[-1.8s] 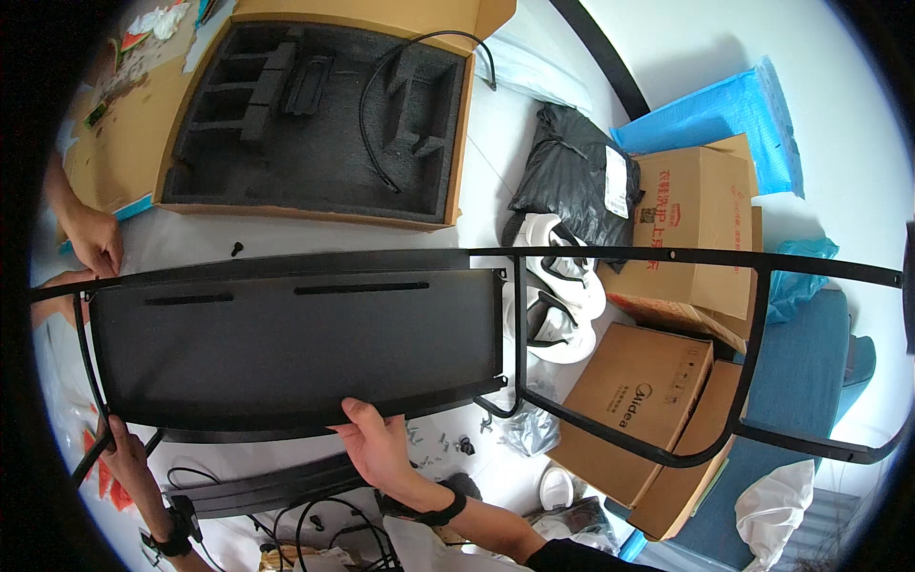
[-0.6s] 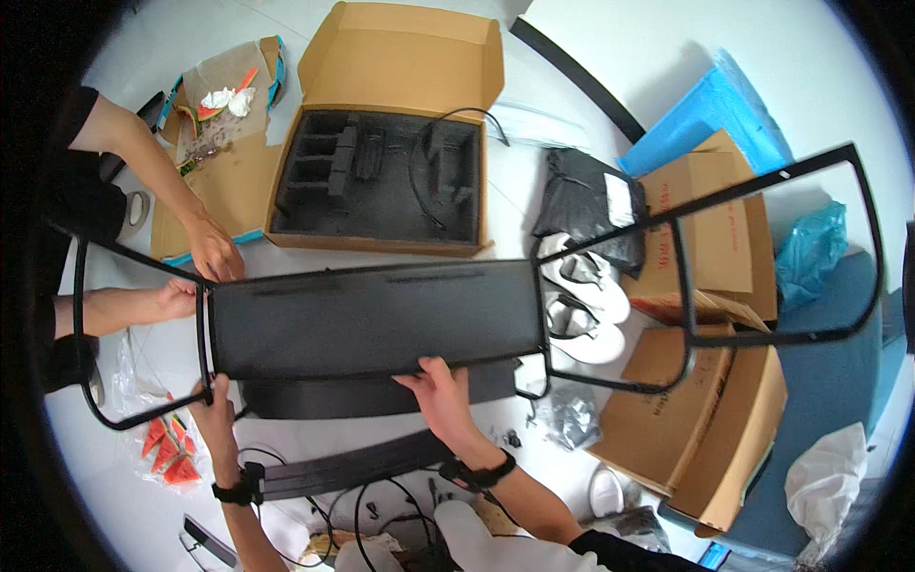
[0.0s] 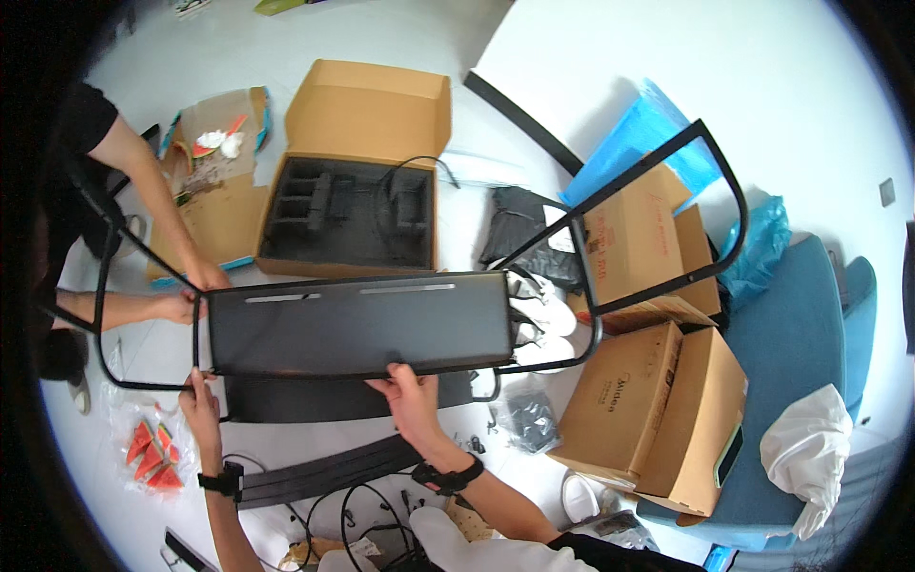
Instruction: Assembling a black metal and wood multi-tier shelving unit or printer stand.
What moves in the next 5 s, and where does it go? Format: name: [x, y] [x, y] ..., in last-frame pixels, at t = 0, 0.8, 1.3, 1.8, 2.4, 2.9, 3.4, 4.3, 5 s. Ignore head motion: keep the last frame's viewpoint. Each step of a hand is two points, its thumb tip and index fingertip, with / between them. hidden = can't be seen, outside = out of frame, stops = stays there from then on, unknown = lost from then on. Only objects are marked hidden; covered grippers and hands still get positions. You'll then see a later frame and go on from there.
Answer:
black slotted metal shelf tray: [360, 325] [378, 331] [383, 333] [381, 339] [373, 339] [363, 342] [315, 314] [333, 343] [330, 349]
black tubular rack frame with wood shelf: [350, 369] [343, 384] [344, 385] [345, 378] [335, 377] [327, 387] [338, 380] [325, 381] [302, 396]
left hand: [194, 370]/[210, 380] [219, 382]/[227, 396] [222, 390]/[228, 401] [219, 391]/[226, 403] [216, 394]/[225, 410] [219, 395]/[225, 405] [221, 401]/[227, 407] [228, 415]/[222, 402] [224, 426]/[215, 395]
right hand: [393, 364]/[396, 352] [433, 364]/[442, 344] [439, 366]/[443, 347] [434, 373]/[441, 353] [430, 375]/[442, 350] [443, 373]/[444, 348] [458, 353]/[448, 321] [424, 354]/[412, 338] [439, 367]/[428, 350]

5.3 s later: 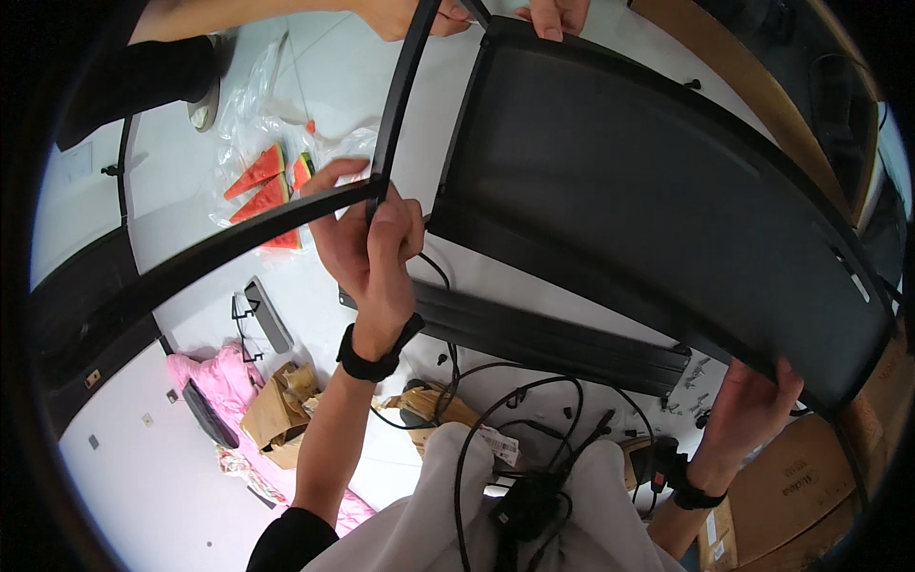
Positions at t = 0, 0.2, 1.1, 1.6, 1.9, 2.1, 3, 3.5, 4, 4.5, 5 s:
black slotted metal shelf tray: [672, 207] [675, 214] [682, 196] [665, 194] [690, 213] [700, 227] [755, 252] [772, 180] [854, 218] [831, 260] [817, 309]
black tubular rack frame with wood shelf: [615, 236] [625, 234] [637, 229] [641, 221] [635, 229] [635, 236] [735, 308] [676, 406] [691, 427] [672, 287] [715, 269]
left hand: [389, 206]/[352, 147] [380, 200]/[356, 161] [421, 178]/[411, 159] [409, 182]/[390, 151] [403, 204]/[385, 189] [407, 221]/[388, 202] [239, 197]/[295, 110] [258, 207]/[262, 98] [251, 196]/[276, 101] [270, 168]/[271, 126] [268, 157]/[292, 122]
right hand: [791, 368]/[795, 335] [781, 376]/[786, 338] [783, 347]/[787, 312] [755, 329]/[757, 289] [765, 358]/[766, 316] [767, 378]/[770, 335] [830, 467]/[839, 406] [861, 466]/[869, 400] [871, 444]/[876, 378] [844, 443]/[854, 408] [826, 463]/[846, 406]

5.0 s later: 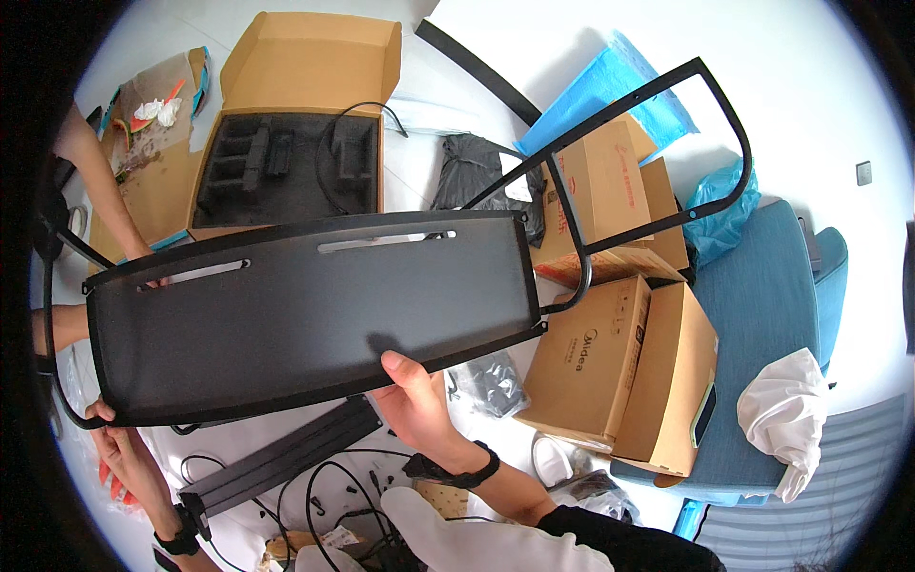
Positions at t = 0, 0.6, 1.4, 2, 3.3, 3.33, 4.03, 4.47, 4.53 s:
black slotted metal shelf tray: [315, 315] [315, 311] [291, 307] [257, 298] [147, 242] [147, 239] [103, 165] [121, 181] [123, 182]
black tubular rack frame with wood shelf: [322, 343] [317, 351] [306, 366] [294, 365] [265, 352] stops
left hand: [108, 422]/[108, 403] [109, 422]/[109, 408] [119, 429]/[117, 425] [122, 406]/[134, 406] unknown
right hand: [393, 355]/[377, 322] [397, 349]/[382, 313] [374, 328]/[363, 309] [420, 315]/[407, 280] [457, 246]/[426, 209] [457, 243]/[427, 207] [471, 164]/[409, 142] [473, 172]/[412, 156] [478, 175]/[417, 160]

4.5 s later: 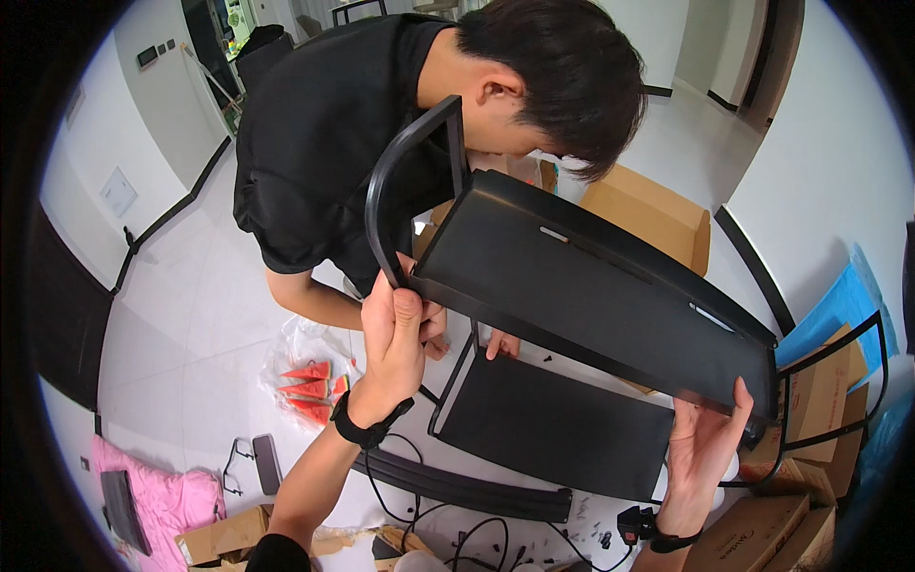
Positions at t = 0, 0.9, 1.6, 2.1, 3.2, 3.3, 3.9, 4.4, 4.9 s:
black slotted metal shelf tray: [600, 296] [602, 295] [604, 330] [605, 439] [551, 529] [533, 535] [531, 546] [533, 528] [533, 528]
narrow black ribbed metal panel: [457, 489] [457, 489] [457, 489] [455, 486] [310, 421] [407, 450] [524, 499] [557, 494] [562, 523]
black tubular rack frame with wood shelf: [558, 422] [552, 428] [536, 438] [543, 425] stops
left hand: [402, 289]/[426, 287] [381, 305]/[416, 283] [424, 416]/[409, 378] [433, 493]/[441, 475] [276, 481]/[270, 466] [317, 486]/[316, 483] [514, 495]/[522, 492] [545, 490]/[561, 487] [534, 504]/[540, 501]
right hand: [748, 380]/[721, 358] [755, 365]/[725, 344] [769, 423]/[755, 393] [737, 470]/[730, 440] [590, 557]/[603, 533] [578, 562]/[583, 543] [568, 571]/outside [585, 548]/[573, 528] [596, 540]/[584, 528]

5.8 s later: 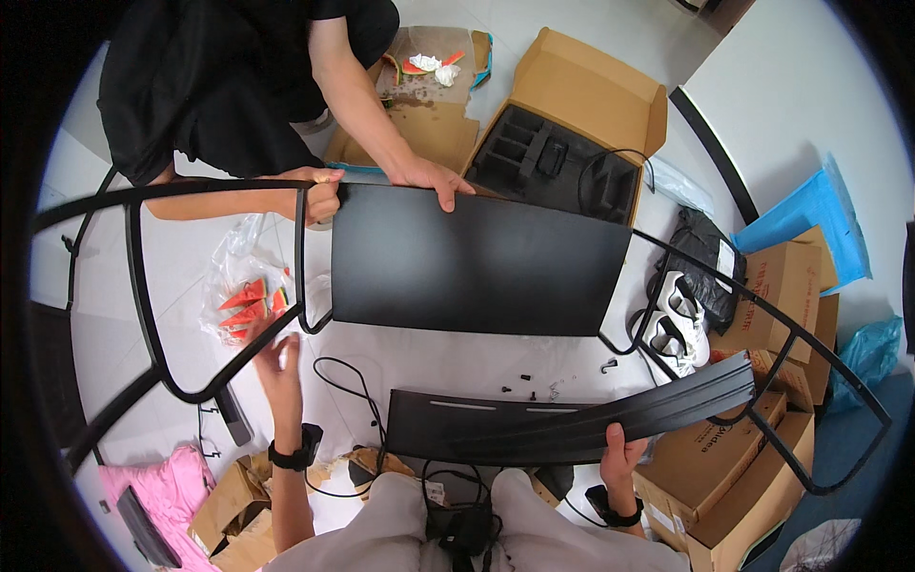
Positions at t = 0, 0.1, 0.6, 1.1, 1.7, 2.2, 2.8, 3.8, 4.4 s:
narrow black ribbed metal panel: [608, 423] [603, 422] [584, 423] [582, 418] [558, 419] [549, 419] [536, 409] [527, 408] [496, 400]
black tubular rack frame with wood shelf: [476, 262] [478, 252] [473, 235] [467, 238] [467, 238] [493, 255] [438, 248] [427, 248] [411, 274]
left hand: [292, 338]/[262, 315] [319, 339]/[292, 312] [288, 329]/[307, 307] [364, 362]/[352, 329] [340, 395]/[334, 373] [288, 394]/[293, 387] [296, 397]/[306, 406] [295, 396]/[303, 404] [295, 419]/[302, 420]
right hand: [614, 421]/[609, 429] [615, 421]/[608, 431] [600, 419]/[596, 413] [594, 419]/[591, 414] [584, 419]/[583, 411] [578, 423]/[587, 408] [583, 416]/[596, 396] [574, 412]/[585, 394] [568, 410]/[570, 388]

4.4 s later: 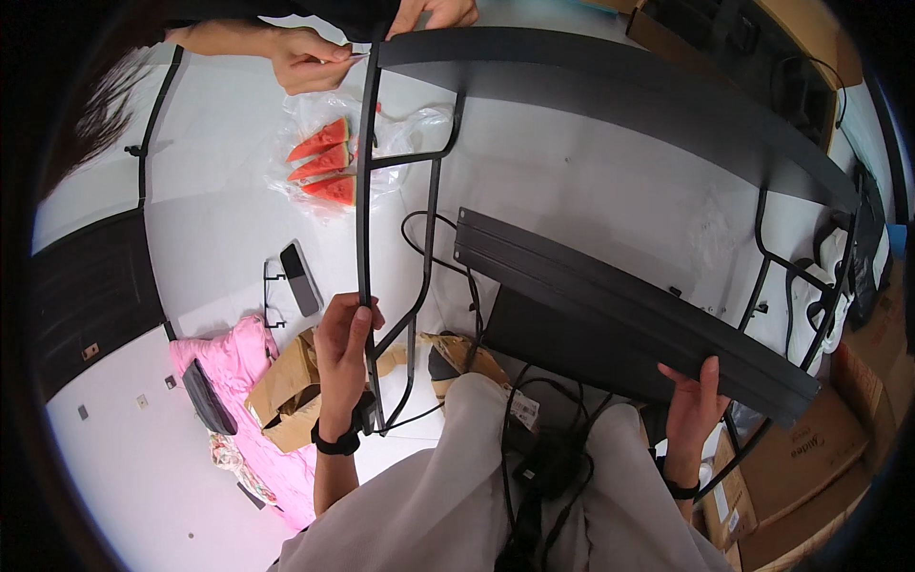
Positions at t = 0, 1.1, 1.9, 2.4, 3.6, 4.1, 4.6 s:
narrow black ribbed metal panel: [636, 317] [603, 373] [598, 380] [594, 371] [564, 372] [602, 289] [593, 238]
black tubular rack frame with wood shelf: [622, 103] [572, 115] [661, 115] [680, 117] [673, 118] [654, 108] [667, 104]
left hand: [365, 307]/[376, 306] [359, 330]/[379, 325] [361, 336]/[347, 312] [355, 320]/[347, 295] [356, 318]/[355, 301] [346, 296]/[343, 270] [336, 295]/[318, 265]
right hand: [715, 364]/[726, 334] [681, 406]/[701, 370] [642, 403]/[648, 389] [703, 394]/[707, 366] [682, 397]/[671, 394] [696, 325]/[689, 347] [685, 285]/[665, 286]

